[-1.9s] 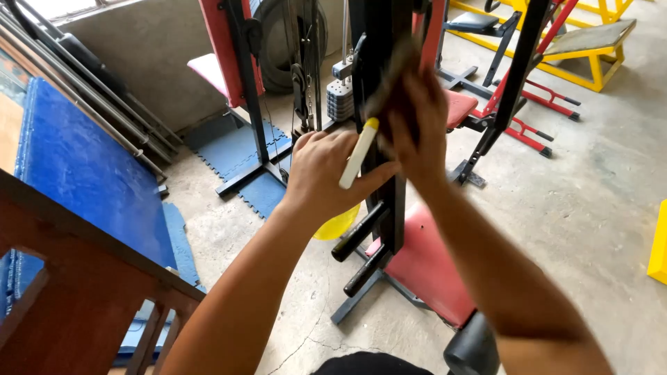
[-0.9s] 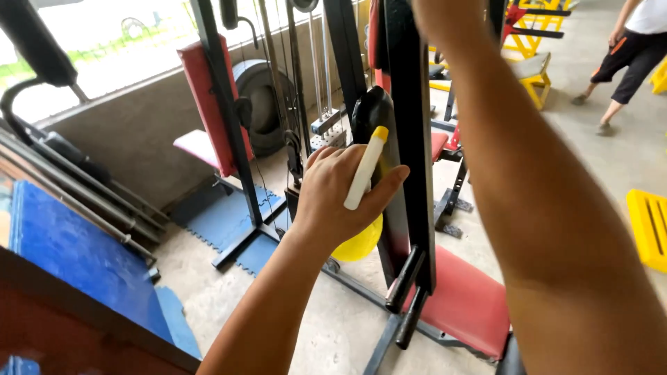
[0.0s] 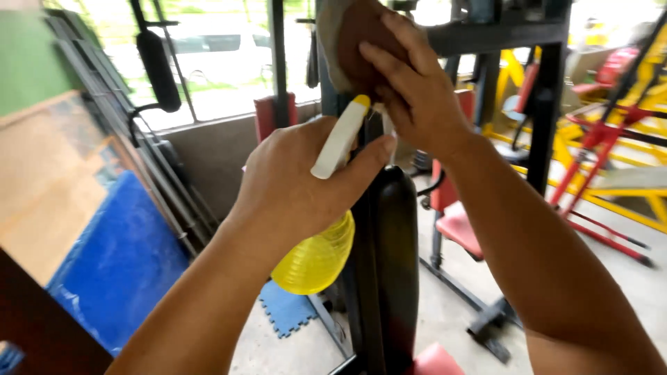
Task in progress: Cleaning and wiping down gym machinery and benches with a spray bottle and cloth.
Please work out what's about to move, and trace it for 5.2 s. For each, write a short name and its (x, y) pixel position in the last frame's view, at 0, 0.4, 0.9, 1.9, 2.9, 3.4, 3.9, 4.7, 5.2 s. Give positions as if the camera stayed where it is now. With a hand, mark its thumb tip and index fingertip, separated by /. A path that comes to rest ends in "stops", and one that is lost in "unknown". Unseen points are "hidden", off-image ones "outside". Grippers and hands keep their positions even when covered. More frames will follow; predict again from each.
yellow spray bottle with white trigger: (318, 234) (417, 274) (472, 220) (517, 175) (494, 218) (486, 230) (479, 292) (456, 337) (448, 324)
brown cleaning cloth: (360, 44) (516, 71) (471, 66) (582, 12) (559, 89) (528, 158) (535, 256) (519, 289) (439, 307)
left hand: (388, 145)/(351, 159) (478, 167)/(426, 190) (554, 110)/(490, 127) (602, 109)/(543, 121) (556, 170)/(514, 178) (541, 185)/(508, 191) (524, 251)/(499, 254) (486, 298)/(464, 306) (456, 288)/(440, 286)
right hand: (397, 86)/(383, 49) (505, 102)/(509, 69) (442, 127)/(456, 89) (568, 37)/(584, 0) (540, 119)/(545, 99) (511, 177)/(514, 159) (521, 264)/(531, 251) (507, 293)/(531, 287) (436, 305)/(435, 301)

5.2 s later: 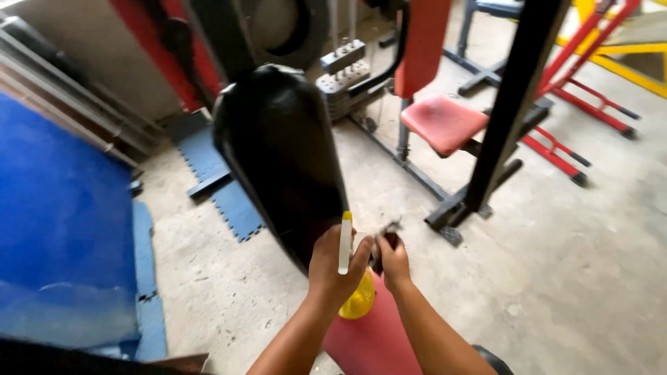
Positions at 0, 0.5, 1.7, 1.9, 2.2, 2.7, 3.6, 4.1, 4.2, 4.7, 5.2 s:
yellow spray bottle with white trigger: (354, 283) (283, 274) (260, 237) (266, 238) (263, 227) (252, 197) (258, 270) (229, 238) (221, 222) (211, 216) (250, 285)
brown cleaning cloth: (385, 240) (243, 94) (242, 177) (220, 138) (202, 53) (307, 138) (111, 78) (105, 1) outside (200, 104) (244, 174)
left hand: (369, 240)/(353, 237) (281, 232)/(267, 226) (241, 209)/(226, 201) (250, 209)/(227, 200) (253, 188)/(221, 169) (249, 157)/(229, 137) (251, 225)/(232, 213) (223, 188)/(207, 169) (217, 176)/(199, 157) (210, 169)/(194, 143) (250, 249)/(229, 227)
right hand: (380, 238)/(382, 232) (245, 135)/(228, 107) (246, 198)/(222, 182) (232, 163)/(219, 151) (222, 92)/(201, 63) (306, 158)/(305, 133) (147, 90)/(114, 56) (137, 23)/outside outside (225, 141)/(204, 108) (244, 122)/(250, 104)

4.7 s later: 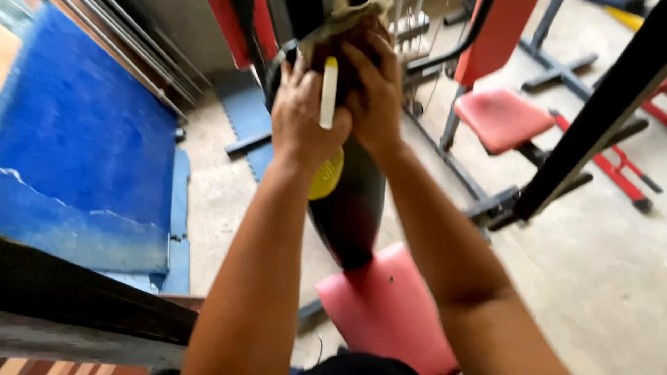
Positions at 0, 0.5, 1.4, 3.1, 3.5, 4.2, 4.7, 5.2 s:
yellow spray bottle with white trigger: (326, 156) (355, 230) (338, 266) (356, 276) (358, 271) (356, 279) (369, 316) (396, 328)
brown cleaning cloth: (347, 36) (351, 123) (356, 206) (356, 86) (369, 87) (383, 217) (399, 240) (432, 248)
left hand: (336, 108)/(327, 78) (358, 195)/(343, 169) (336, 230)/(325, 216) (356, 247)/(343, 227) (358, 241)/(346, 223) (355, 256)/(344, 241) (372, 298)/(363, 279) (398, 310)/(390, 289)
right hand: (357, 81)/(352, 41) (366, 68)/(377, 50) (350, 220)/(356, 203) (371, 70)/(380, 74) (370, 95)/(385, 73) (380, 221)/(390, 201) (388, 251)/(398, 232) (418, 266)/(434, 248)

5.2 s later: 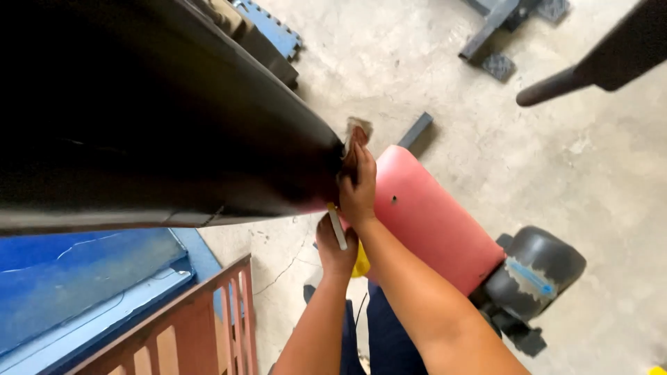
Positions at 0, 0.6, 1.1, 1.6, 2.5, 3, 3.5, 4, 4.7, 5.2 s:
yellow spray bottle with white trigger: (353, 252) (354, 272) (354, 286) (360, 299) (382, 321) (413, 313) (460, 310) (482, 301) (463, 261) (462, 258)
brown cleaning cloth: (354, 144) (310, 224) (402, 175) (437, 165) (426, 245) (490, 255) (483, 267) (514, 215) (468, 159) (473, 156)
left hand: (349, 231)/(332, 213) (320, 247)/(318, 241) (348, 255)/(336, 246) (361, 269)/(351, 255) (386, 297)/(379, 279) (422, 289)/(415, 274) (469, 285)/(464, 269) (494, 269)/(483, 266) (475, 228)/(464, 227) (472, 225)/(465, 218)
right hand: (347, 175)/(356, 143) (315, 227)/(317, 208) (385, 193)/(387, 182) (425, 184)/(415, 183) (429, 269)/(419, 257) (483, 271)/(488, 254) (482, 285)/(482, 267) (507, 240)/(511, 221) (471, 184)/(470, 161) (477, 169)/(475, 146)

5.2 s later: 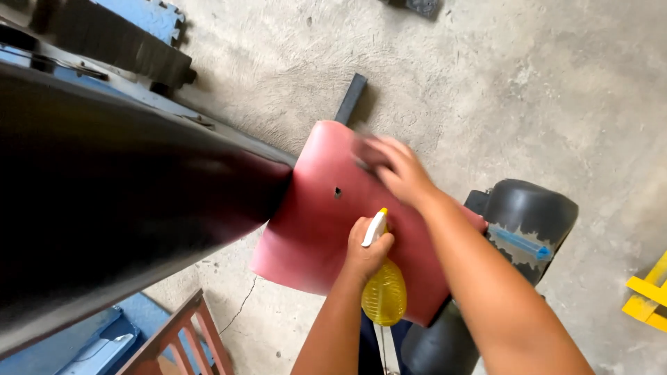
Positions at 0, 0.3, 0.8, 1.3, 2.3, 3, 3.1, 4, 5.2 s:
yellow spray bottle with white trigger: (382, 279) (380, 276) (396, 304) outside outside outside outside outside hidden
brown cleaning cloth: (372, 154) (326, 111) (424, 171) (273, 306) outside hidden hidden hidden hidden
left hand: (389, 236)/(383, 228) (386, 234)/(382, 229) (388, 270)/(376, 254) (276, 367)/(264, 354) outside outside outside unknown
right hand: (382, 169)/(371, 142) (344, 143)/(329, 115) (412, 190)/(410, 167) (294, 340)/(275, 331) outside unknown

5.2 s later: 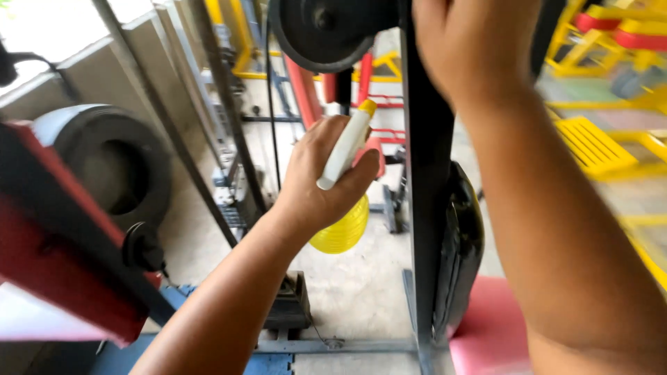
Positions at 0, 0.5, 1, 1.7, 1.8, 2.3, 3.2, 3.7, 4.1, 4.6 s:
yellow spray bottle with white trigger: (341, 205) (332, 204) (345, 195) (410, 195) (430, 175) (443, 164) (462, 169) (430, 150) (397, 164) (429, 178)
brown cleaning cloth: hidden (437, 112) (478, 109) (547, 104) (579, 31) outside outside outside outside (508, 192)
left hand: (372, 158)/(361, 137) (375, 158)/(370, 132) (390, 146)/(374, 134) (460, 140)/(449, 127) (492, 108)/(476, 99) (529, 87)/(504, 80) (549, 96)/(527, 75) (507, 79)/(491, 68) (454, 99)/(446, 79) (500, 119)/(486, 111)

